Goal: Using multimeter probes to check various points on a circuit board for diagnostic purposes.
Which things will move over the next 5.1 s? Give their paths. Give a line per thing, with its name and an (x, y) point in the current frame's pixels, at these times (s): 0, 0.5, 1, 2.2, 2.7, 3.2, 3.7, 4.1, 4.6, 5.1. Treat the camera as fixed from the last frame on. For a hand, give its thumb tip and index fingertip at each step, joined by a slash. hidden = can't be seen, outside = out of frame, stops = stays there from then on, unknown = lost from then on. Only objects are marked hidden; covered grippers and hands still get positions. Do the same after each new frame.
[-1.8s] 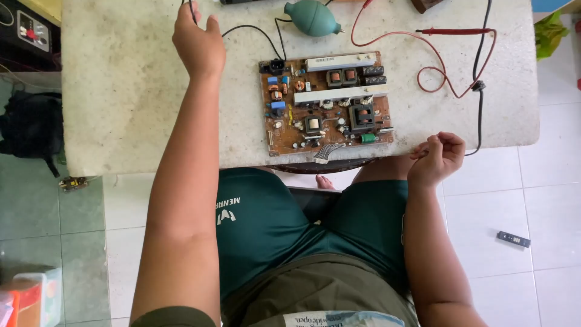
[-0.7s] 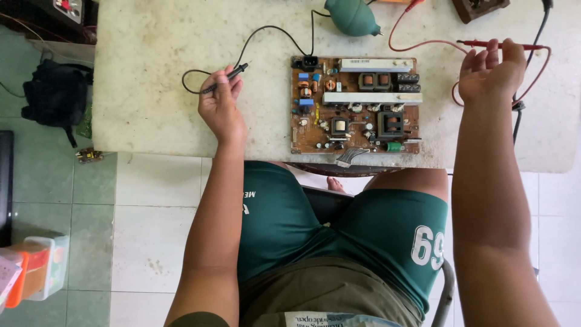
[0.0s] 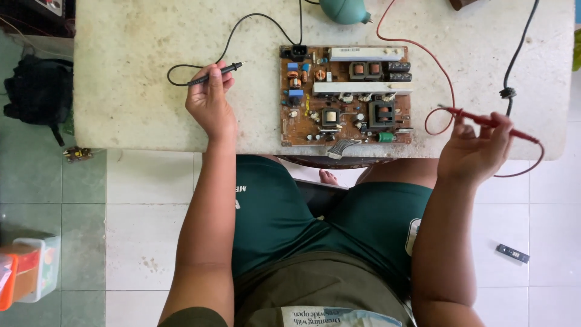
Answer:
black multimeter probe: (215, 74) (217, 74) (217, 76) (344, 152) (345, 150) (350, 129) (344, 136) stops
red multimeter probe: (488, 124) (475, 138) (451, 157) (402, 169) (413, 160) (418, 175) (410, 173) (410, 172) (408, 171) (405, 171)
left hand: (214, 69)/(215, 65) (215, 69)/(216, 65) (215, 70)/(218, 67) (359, 146)/(354, 143) (360, 143)/(355, 141) (361, 131)/(357, 126) (358, 134)/(354, 129) stops
right hand: (505, 123)/(495, 119) (496, 137)/(484, 133) (454, 172)/(462, 169) (399, 172)/(402, 173) (408, 157)/(410, 161) (414, 171)/(418, 177) (409, 170)/(413, 176) (410, 170)/(414, 175) (407, 170)/(410, 175) (404, 171)/(405, 173)

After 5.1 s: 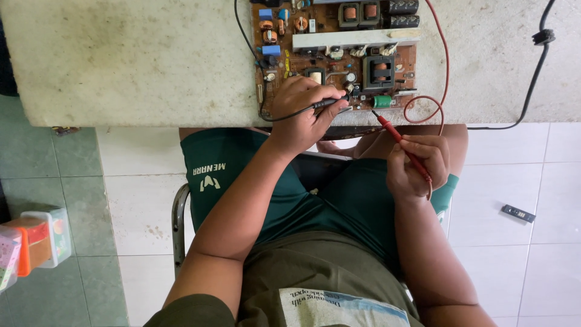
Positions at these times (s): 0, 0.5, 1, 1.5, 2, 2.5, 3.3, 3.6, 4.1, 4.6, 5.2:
black multimeter probe: (329, 102) (328, 101) (328, 102) (329, 102) (329, 101) (328, 102) (317, 102) stops
red multimeter probe: (401, 143) (401, 143) (394, 139) (394, 138) (394, 138) (394, 138) (395, 139) (394, 139) (395, 139) (395, 139) (428, 145)
right hand: (401, 143)/(402, 145) (399, 142)/(401, 142) (390, 137)/(394, 139) (391, 137)/(393, 138) (391, 137)/(393, 138) (391, 137)/(394, 138) (393, 137)/(394, 139) (392, 137)/(394, 139) (392, 138)/(395, 138) (391, 137)/(394, 137) (425, 149)/(429, 154)

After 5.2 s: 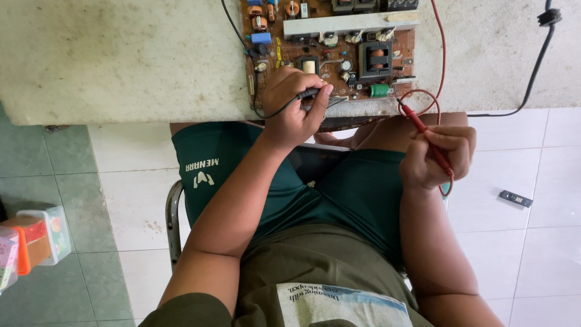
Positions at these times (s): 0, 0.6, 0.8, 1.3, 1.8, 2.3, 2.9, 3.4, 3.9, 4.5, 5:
black multimeter probe: (310, 93) (310, 92) (310, 93) (310, 92) (310, 92) (310, 93) (309, 92) (303, 66) (302, 61) (310, 46) (311, 45)
left hand: (329, 86)/(322, 87) (328, 86)/(321, 87) (328, 85)/(321, 87) (328, 86)/(321, 88) (328, 86)/(321, 88) (328, 86)/(321, 88) (328, 85)/(321, 87) (326, 67)/(320, 72) (319, 62)/(314, 61) (326, 50)/(318, 54) (327, 50)/(320, 52)

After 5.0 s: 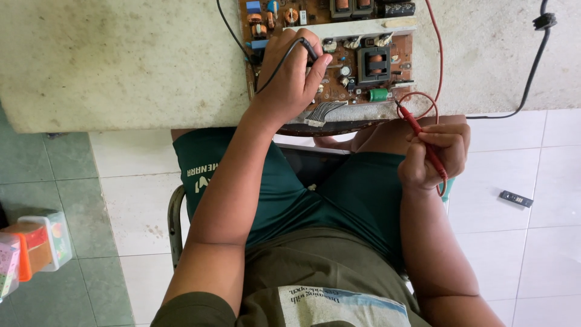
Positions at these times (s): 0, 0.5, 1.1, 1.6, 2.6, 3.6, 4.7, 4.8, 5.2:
black multimeter probe: (310, 51) (309, 51) (309, 50) (308, 50) (314, 80) stops
red multimeter probe: (422, 137) (454, 129) (466, 77) stops
left hand: (326, 56)/(319, 58) (327, 56)/(318, 58) (326, 56)/(317, 59) (325, 57)/(317, 59) (335, 81)/(323, 73) (339, 79)/(335, 67) stops
right hand: (418, 143)/(423, 144) (455, 130)/(460, 142) (461, 85)/(477, 80) stops

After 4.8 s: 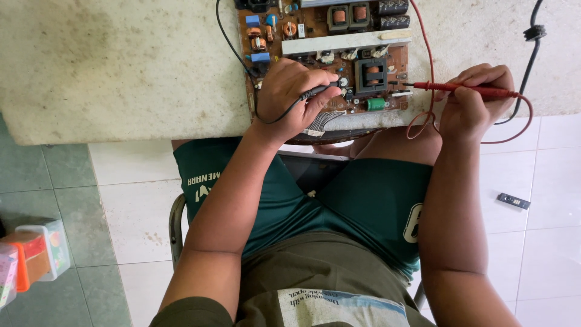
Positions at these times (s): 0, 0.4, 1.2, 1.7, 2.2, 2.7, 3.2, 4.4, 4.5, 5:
black multimeter probe: (317, 90) (316, 90) (316, 90) (315, 90) (315, 91) (305, 88) (307, 89) (308, 90) stops
red multimeter probe: (460, 88) (460, 88) (439, 81) (428, 82) stops
left hand: (337, 91)/(333, 78) (339, 91)/(334, 78) (337, 91)/(331, 77) (336, 90)/(331, 78) (337, 91)/(332, 78) (324, 81)/(321, 74) (329, 76)/(326, 68) stops
right hand: (460, 94)/(472, 92) (460, 94)/(470, 91) (434, 84)/(452, 85) (429, 81)/(439, 88) stops

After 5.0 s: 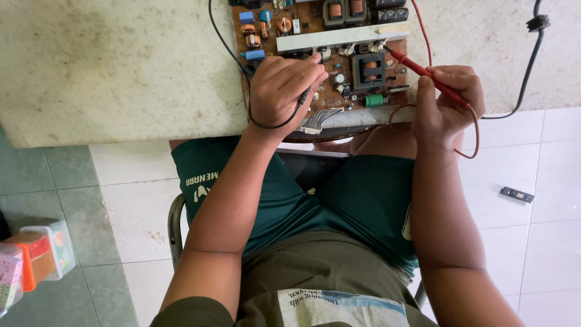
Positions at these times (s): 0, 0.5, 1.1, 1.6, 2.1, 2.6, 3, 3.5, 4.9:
black multimeter probe: (306, 91) (307, 91) (306, 92) (307, 91) (308, 91) (308, 91) (305, 85) (242, 68) (198, 58)
red multimeter probe: (427, 75) (427, 76) (432, 79) (389, 85) (386, 83) (388, 82) stops
left hand: (325, 72)/(323, 68) (325, 71)/(324, 69) (325, 69)/(322, 69) (327, 71)/(323, 69) (327, 73)/(323, 66) (327, 71)/(323, 69) (324, 70)/(323, 64) (266, 60)/(264, 53) (213, 53)/(212, 48)
right hand: (428, 74)/(436, 80) (428, 73)/(435, 81) (430, 75)/(443, 84) (383, 82)/(394, 88) (381, 82)/(391, 87) (385, 80)/(392, 87) (385, 79)/(393, 85) (386, 78)/(392, 80) (388, 76)/(396, 80)

